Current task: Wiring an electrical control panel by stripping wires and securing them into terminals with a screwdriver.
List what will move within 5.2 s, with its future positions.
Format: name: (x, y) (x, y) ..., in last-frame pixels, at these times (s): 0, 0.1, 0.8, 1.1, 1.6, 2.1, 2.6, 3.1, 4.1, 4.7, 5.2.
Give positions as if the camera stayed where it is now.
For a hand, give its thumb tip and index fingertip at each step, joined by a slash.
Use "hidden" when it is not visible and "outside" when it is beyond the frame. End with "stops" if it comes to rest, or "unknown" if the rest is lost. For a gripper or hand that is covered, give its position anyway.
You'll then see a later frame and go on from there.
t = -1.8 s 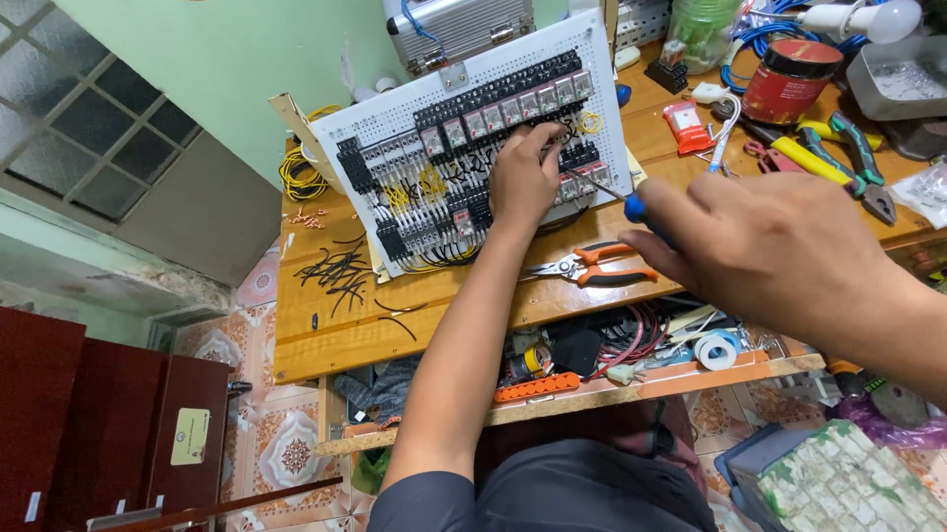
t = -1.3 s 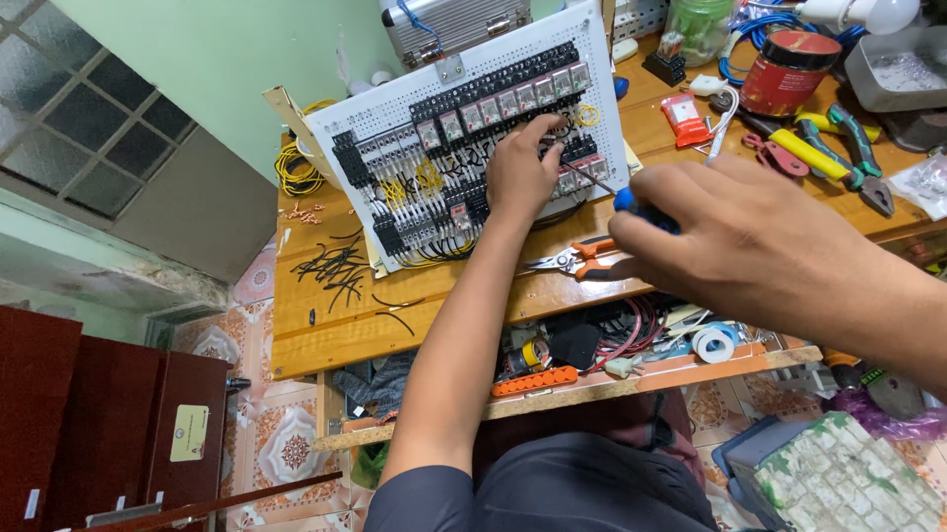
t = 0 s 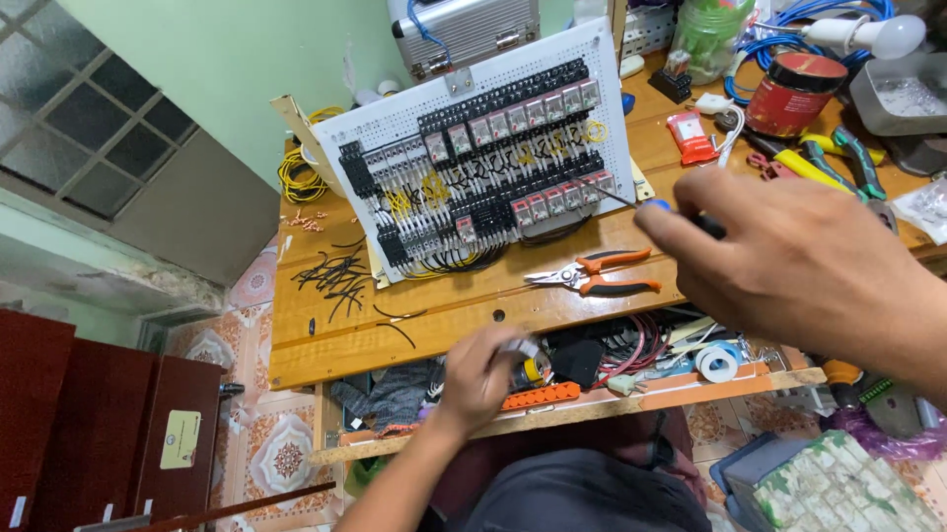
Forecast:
blue and black screwdriver: (656, 208) (653, 216) (636, 208) (636, 214) (621, 219) (627, 218) (801, 207) (705, 232) (694, 221) stops
left hand: (514, 345)/(527, 335) (494, 372)/(509, 367) (489, 414)/(493, 404) (496, 433)/(498, 424) (497, 431)/(498, 418) (504, 430)/(502, 417) (506, 428)/(501, 423) (517, 375)/(513, 372) (518, 270)/(519, 270) (516, 285)/(514, 283) (515, 281)/(517, 289)
right hand: (685, 238)/(654, 209) (674, 256)/(651, 221) (681, 234)/(638, 215) (682, 249)/(637, 227) (612, 263)/(642, 208) (634, 247)/(656, 228) (819, 237)/(854, 213) (704, 261)/(715, 237) (542, 274)/(537, 267) (553, 268)/(553, 264) (560, 267)/(566, 259)

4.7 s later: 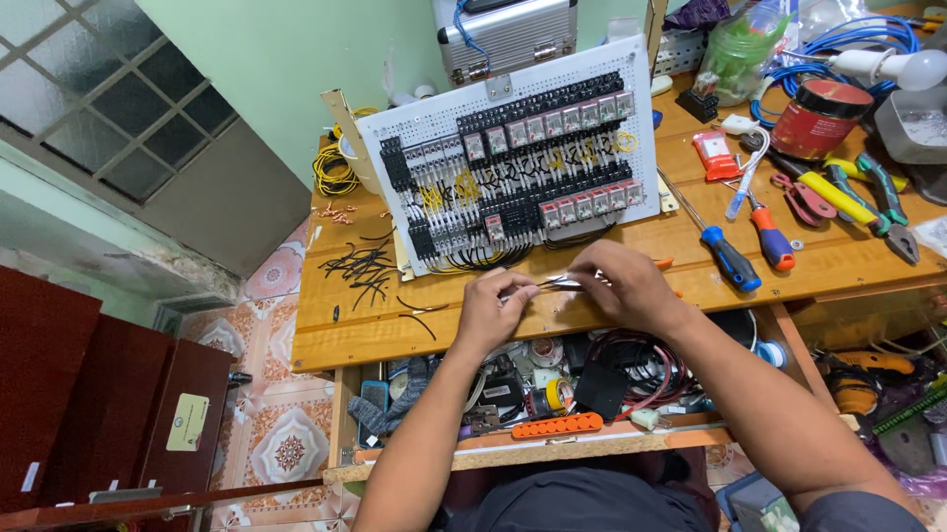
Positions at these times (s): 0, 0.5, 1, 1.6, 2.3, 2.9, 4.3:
left hand: (535, 289)/(533, 288) (534, 286)/(536, 294) (536, 295)/(537, 293) (541, 300)/(543, 297) (556, 311)/(548, 313) (533, 298)/(531, 300) (540, 288)/(536, 297)
right hand: (573, 275)/(574, 271) (578, 275)/(585, 268) (582, 289)/(589, 287) (561, 297)/(563, 294) (567, 288)/(574, 286) (567, 298)/(578, 295) (563, 291)/(566, 287)

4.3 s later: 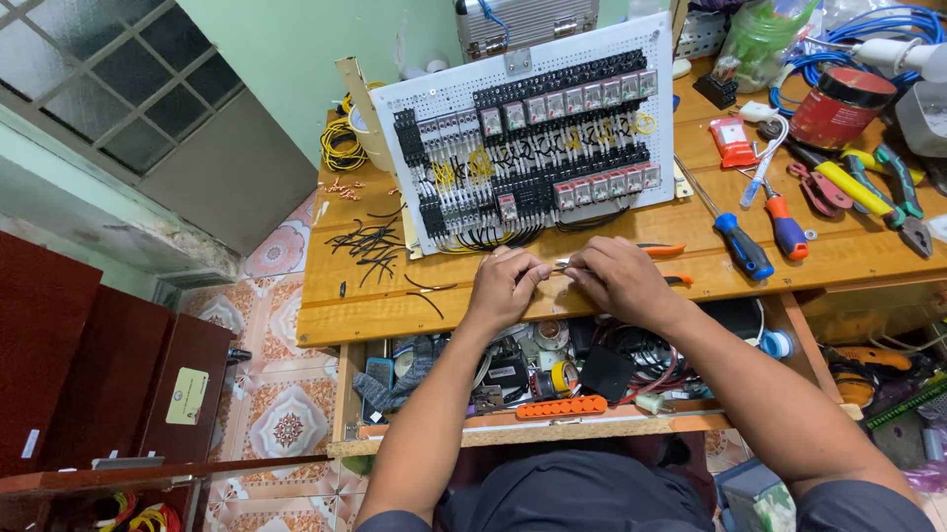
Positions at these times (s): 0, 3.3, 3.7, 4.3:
blue and black screwdriver: (727, 223) (727, 223) (727, 223) (746, 230)
right hand: (572, 271)/(575, 267) (599, 303)/(596, 286) (585, 302)/(584, 291) (758, 261)/(776, 227)

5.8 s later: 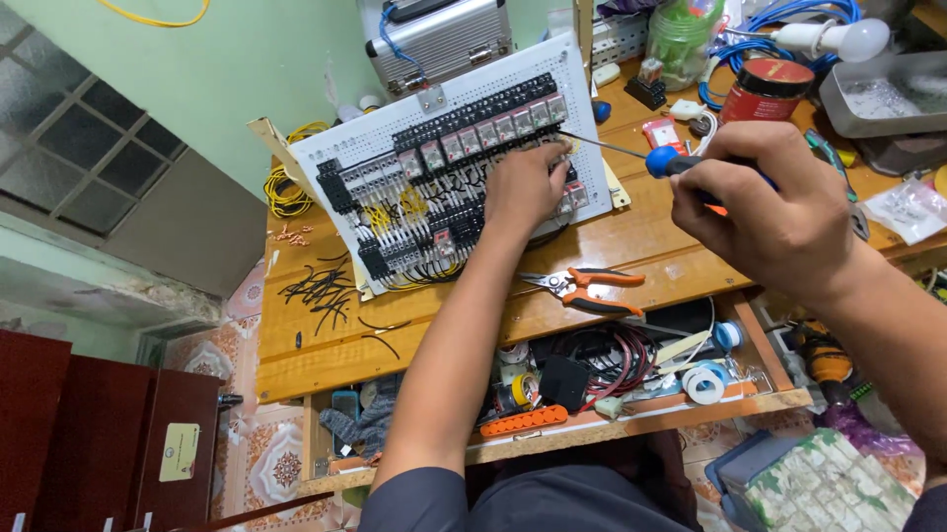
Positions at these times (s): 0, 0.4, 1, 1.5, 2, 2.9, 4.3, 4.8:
blue and black screwdriver: (661, 161) (640, 160) (598, 159) (616, 157) (611, 163) (615, 165) (635, 154) (629, 147)
left hand: (564, 165)/(566, 145) (562, 165)/(570, 146) (563, 159)/(563, 155) (551, 165)/(562, 167) (553, 168)/(564, 167) (567, 176)/(563, 167) (536, 178)/(569, 143) (544, 172)/(570, 141)
right hand: (679, 172)/(692, 173) (656, 181)/(662, 166) (617, 178)/(606, 159) (650, 187)/(618, 170) (651, 191)/(621, 174) (657, 189)/(625, 149) (645, 154)/(652, 134) (620, 168)/(659, 126)

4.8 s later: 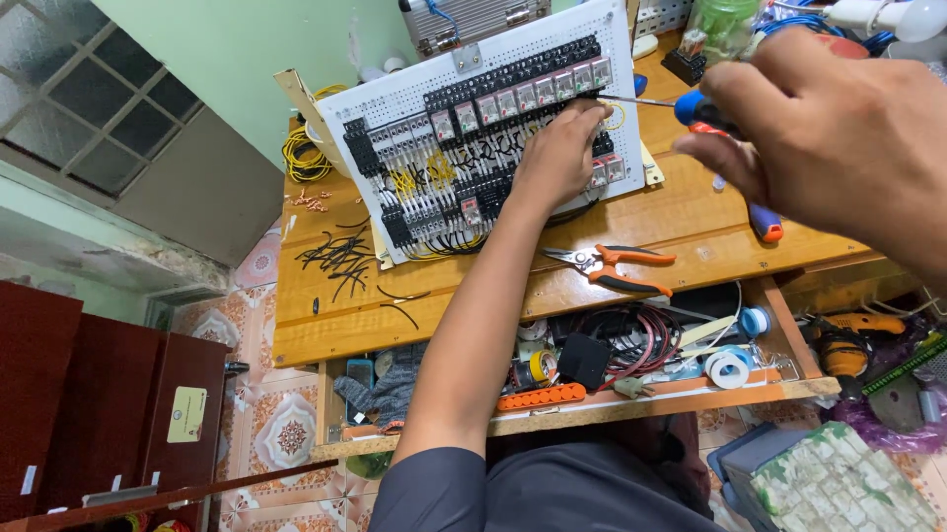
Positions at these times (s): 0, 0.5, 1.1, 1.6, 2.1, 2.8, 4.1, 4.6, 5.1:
blue and black screwdriver: (690, 106) (682, 114) (693, 125) (737, 171) (730, 162) (685, 163) (697, 170) (699, 157) (700, 157)
left hand: (580, 141)/(609, 108) (588, 135)/(609, 111) (582, 146)/(611, 110) (577, 156)/(613, 114) (585, 147)/(614, 113) (579, 152)/(614, 113) stops
right hand: (680, 128)/(726, 84) (707, 123)/(726, 107) (699, 120)/(748, 129) (739, 169)/(791, 174) (730, 158)/(791, 164) (697, 190)/(708, 159) (744, 192)/(712, 170) (735, 172)/(737, 111) (742, 175)/(737, 104)

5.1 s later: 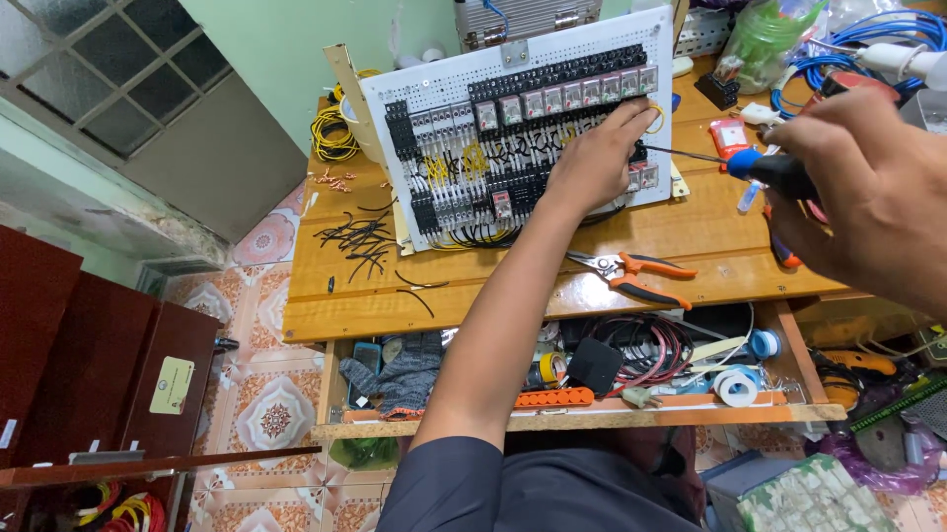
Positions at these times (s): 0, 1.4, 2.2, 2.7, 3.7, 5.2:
blue and black screwdriver: (743, 164) (743, 177) (738, 226) (725, 225) stops
left hand: (608, 162)/(655, 109) (613, 160)/(658, 111) (596, 236)/(596, 226) (568, 325)/(579, 307) (543, 357)/(542, 354) (510, 347)/(514, 349)
right hand: (776, 188)/(781, 119) (744, 187)/(776, 151) (731, 244)/(746, 231) (630, 287)/(618, 265) (544, 350)/(549, 352) (545, 377)/(551, 374)

